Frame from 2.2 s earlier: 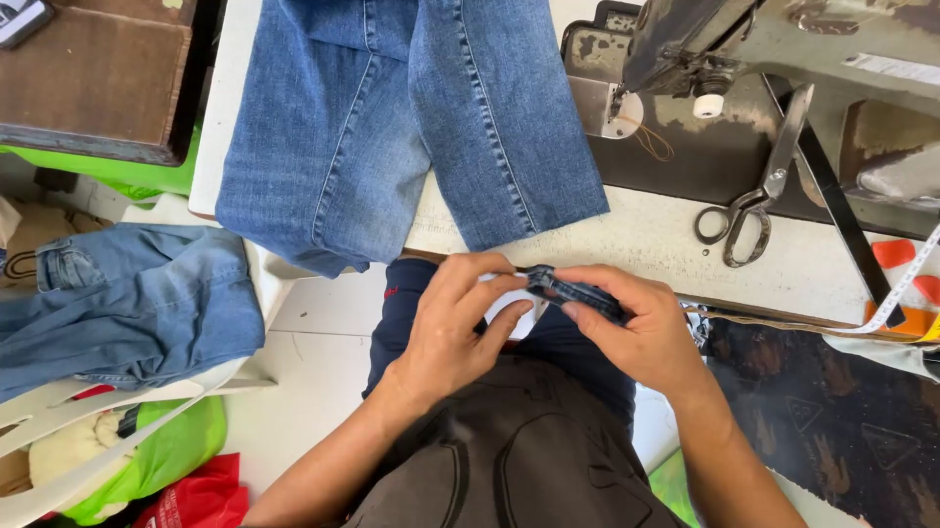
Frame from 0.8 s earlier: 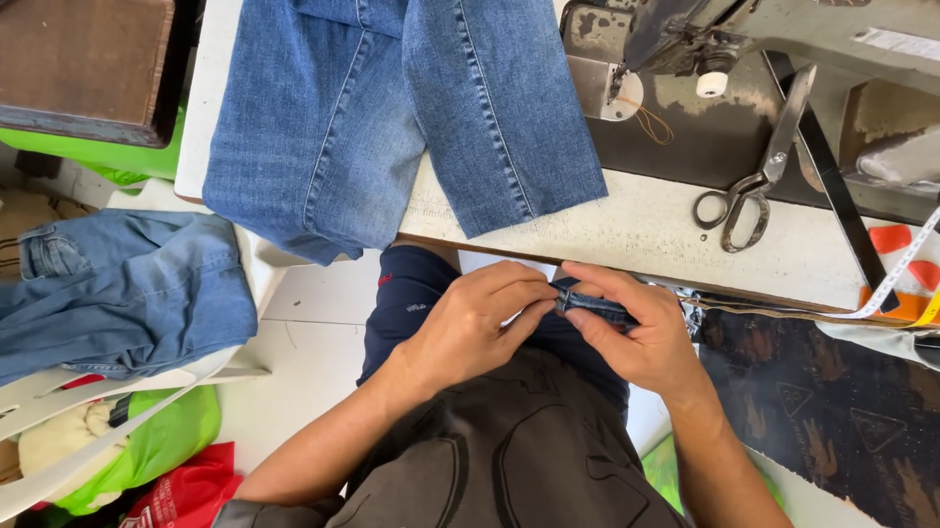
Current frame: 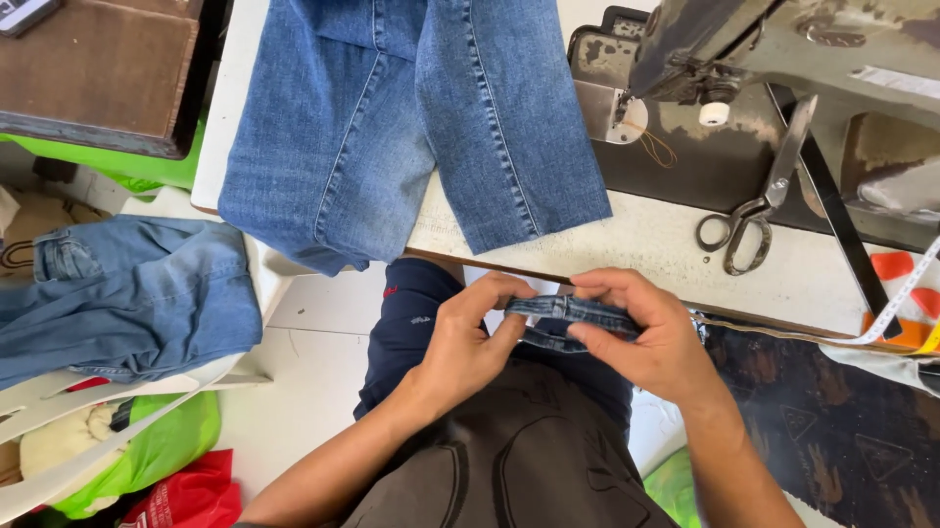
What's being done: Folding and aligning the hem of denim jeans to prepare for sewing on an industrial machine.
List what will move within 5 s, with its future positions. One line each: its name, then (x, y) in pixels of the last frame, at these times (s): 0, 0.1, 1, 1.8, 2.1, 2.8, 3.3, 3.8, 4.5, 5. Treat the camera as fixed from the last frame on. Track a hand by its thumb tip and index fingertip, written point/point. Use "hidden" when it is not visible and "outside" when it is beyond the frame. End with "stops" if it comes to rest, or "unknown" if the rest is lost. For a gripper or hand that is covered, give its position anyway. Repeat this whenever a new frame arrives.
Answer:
blue denim jeans: (407, 91) (407, 91) (407, 91) (414, 88) (409, 83) (425, 1) (399, 37) (386, 41) (402, 50) (388, 47)
cut-off denim hem loop: (568, 320) (568, 312) (569, 244) (554, 239) (552, 231) (546, 238) (585, 118) (565, 204) (594, 199) (595, 182)
left hand: (520, 310)/(530, 294) (509, 299)/(524, 287) (514, 250)/(508, 268) (530, 235)/(525, 224) (528, 224)/(522, 227) (548, 30)/(538, 10) (362, 33)/(338, 41) (584, 177)/(586, 174) (603, 155)/(616, 154) (596, 136)/(614, 135)
right hand: (578, 330)/(578, 282) (586, 306)/(582, 284) (619, 219)/(608, 235) (566, 219)/(594, 234) (566, 255)/(550, 241) (547, 216)/(571, 268) (564, 133)/(613, 167) (555, 198)/(550, 189) (653, 177)/(662, 156) (645, 135)/(649, 137)

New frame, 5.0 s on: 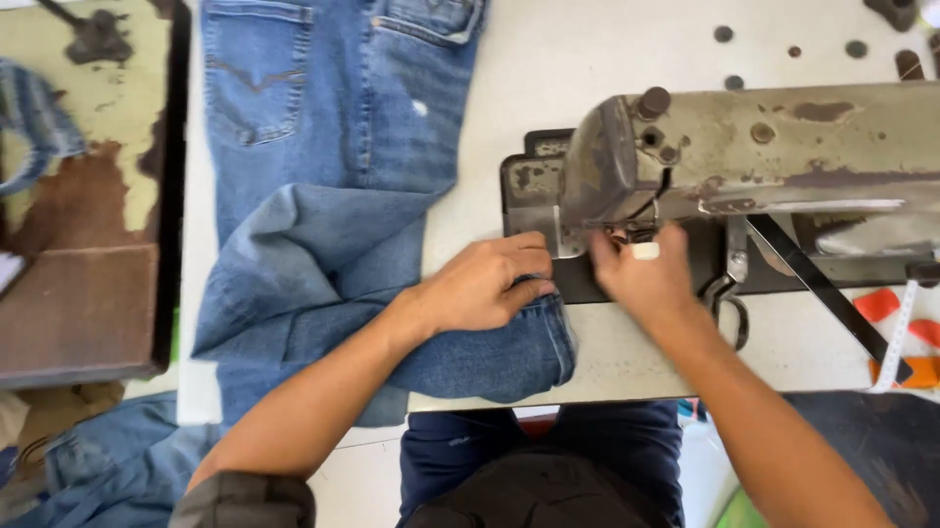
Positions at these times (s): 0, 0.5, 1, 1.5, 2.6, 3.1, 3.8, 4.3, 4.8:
blue denim jeans: (338, 242) (331, 246) (353, 240) (349, 251) (340, 240) (353, 245) (368, 243) (379, 245) (388, 238)
cut-off denim hem loop: (558, 326) (560, 328) (571, 334) (570, 344) (558, 345) (563, 346) (559, 330) stops
left hand: (547, 282)/(564, 278) (561, 297)/(547, 295) (566, 292)/(552, 295) (566, 305)/(550, 309) (554, 313)/(557, 317) (557, 331)/(568, 328) (560, 333)/(553, 322) (555, 349)/(549, 344) (555, 347)/(550, 345)
right hand: (600, 242)/(603, 242) (737, 406)/(729, 397) outside (725, 399)/(714, 380) (556, 350)/(551, 338) (558, 343)/(553, 327) (570, 344)/(555, 330) (558, 359)/(555, 341) (554, 362)/(554, 342)

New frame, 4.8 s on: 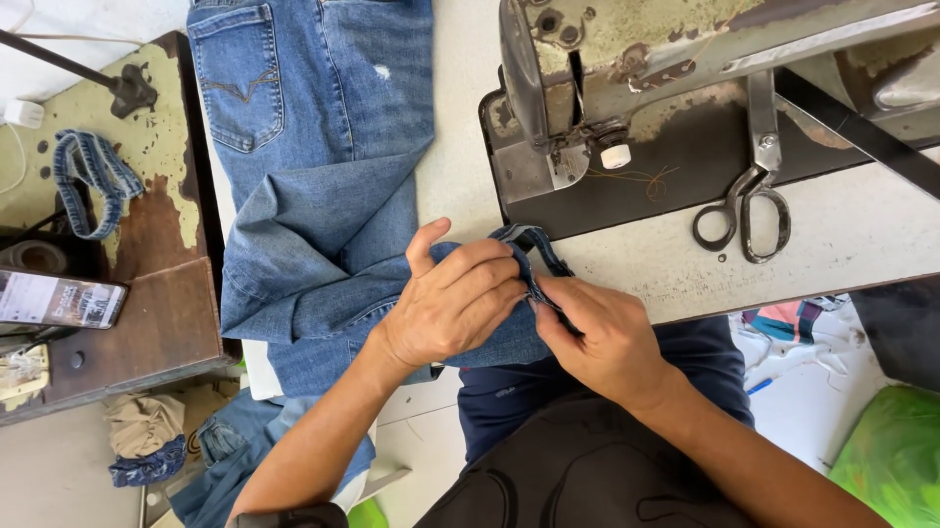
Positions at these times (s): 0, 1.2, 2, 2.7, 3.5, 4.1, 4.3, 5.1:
cut-off denim hem loop: (535, 267) (542, 273) (545, 280) (525, 279) (558, 255) (543, 235) (538, 229) (539, 215)
left hand: (526, 285)/(525, 284) (530, 281)/(523, 278) (541, 279)/(552, 256) (514, 237)/(515, 241) (539, 214)/(538, 211) (538, 213)/(533, 198) (542, 209)/(525, 171) (523, 205)/(524, 193)
right hand: (539, 301)/(535, 281) (538, 293)/(534, 272) (548, 290)/(543, 277) (521, 295)/(515, 291) (577, 182)/(564, 179) (551, 278)/(542, 233) stops

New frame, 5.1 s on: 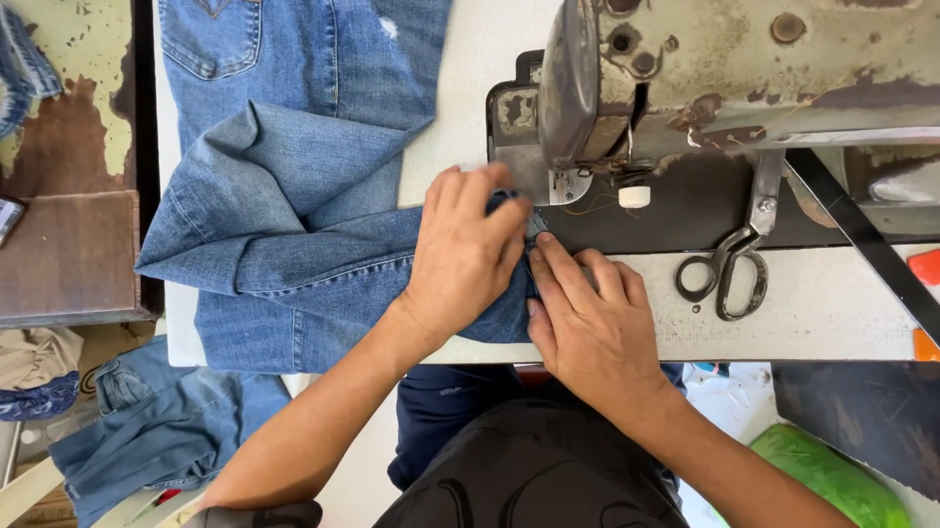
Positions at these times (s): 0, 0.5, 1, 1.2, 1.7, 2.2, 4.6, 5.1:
blue denim jeans: (298, 173) (306, 158) (304, 165) (304, 167) (307, 158) (303, 160) (281, 144) (266, 171)
cut-off denim hem loop: (533, 235) (544, 196) (533, 169) (539, 172) (549, 196) (547, 200) (544, 197) (501, 219)
left hand: (520, 220)/(524, 208) (534, 175)/(529, 166) (533, 218)/(559, 202) (528, 217)/(551, 199) (524, 208)/(548, 190) (518, 209)/(544, 190) (515, 197)/(535, 189) (475, 229)/(495, 218)
right hand: (535, 300)/(535, 252) (537, 266)/(544, 218) (542, 254)/(549, 211) (541, 255)/(548, 204) (534, 263)/(554, 207) (582, 206)/(606, 195) unknown

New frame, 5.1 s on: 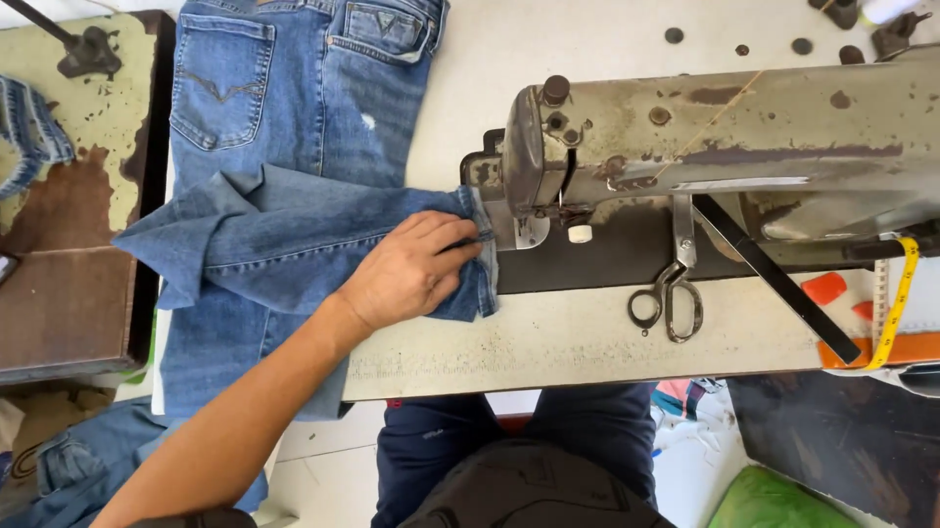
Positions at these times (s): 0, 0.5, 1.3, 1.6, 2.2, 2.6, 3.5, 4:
blue denim jeans: (286, 213) (262, 231) (254, 230) (253, 228) (242, 254) (245, 254) (233, 250) (264, 280)
cut-off denim hem loop: (483, 252) (445, 275) (442, 287) (441, 290) (438, 336) (453, 332) (413, 330) (440, 336)
large metal tailor's scissors: (681, 264) (681, 264) (516, 348) (509, 337) (654, 300) stops
left hand: (461, 261)/(478, 252) (422, 291)/(441, 261) (426, 281)/(429, 261) (428, 283)/(432, 266) (429, 357)/(413, 347) (426, 349)/(417, 338) (404, 329)/(396, 326) (421, 420)/(399, 351)

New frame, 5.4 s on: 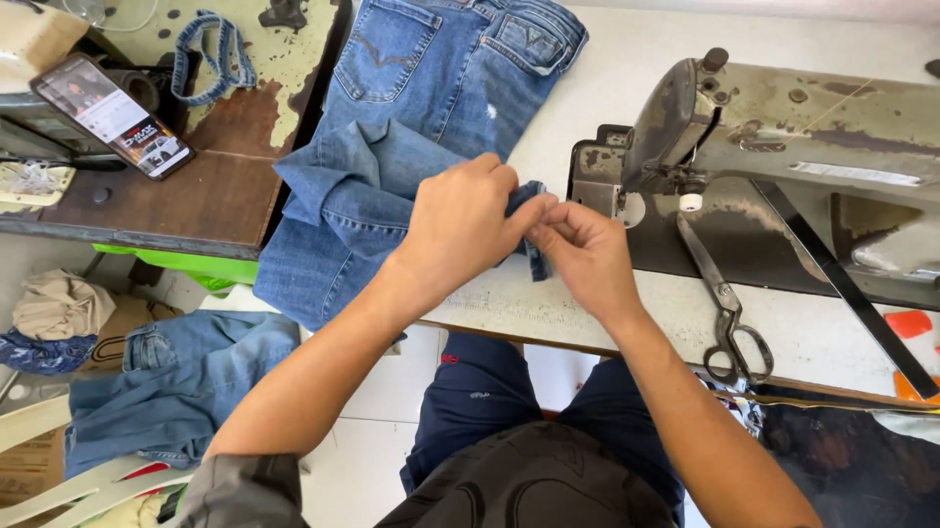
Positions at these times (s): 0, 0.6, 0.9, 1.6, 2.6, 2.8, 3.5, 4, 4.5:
blue denim jeans: (394, 169) (398, 167) (408, 166) (406, 175) (410, 160) (415, 148) (433, 145) (427, 130) (435, 136)
cut-off denim hem loop: (535, 235) (513, 237) (516, 274) (490, 277) (518, 230) (532, 232) (585, 241) (586, 249) (588, 255)
left hand: (542, 198)/(507, 201) (510, 192)/(499, 207) (512, 265)/(505, 251) (472, 298)/(469, 267) (532, 228)/(559, 191) (547, 213)/(549, 209) (590, 224)/(595, 214) (587, 211)/(579, 218) (588, 217)/(589, 227)
right hand: (529, 225)/(529, 228) (523, 231)/(511, 252) (507, 283)/(515, 294) (479, 295)/(490, 306) (518, 260)/(508, 223) (527, 266)/(533, 210) (588, 256)/(592, 248) (579, 250)/(575, 251) (586, 251)/(585, 261)

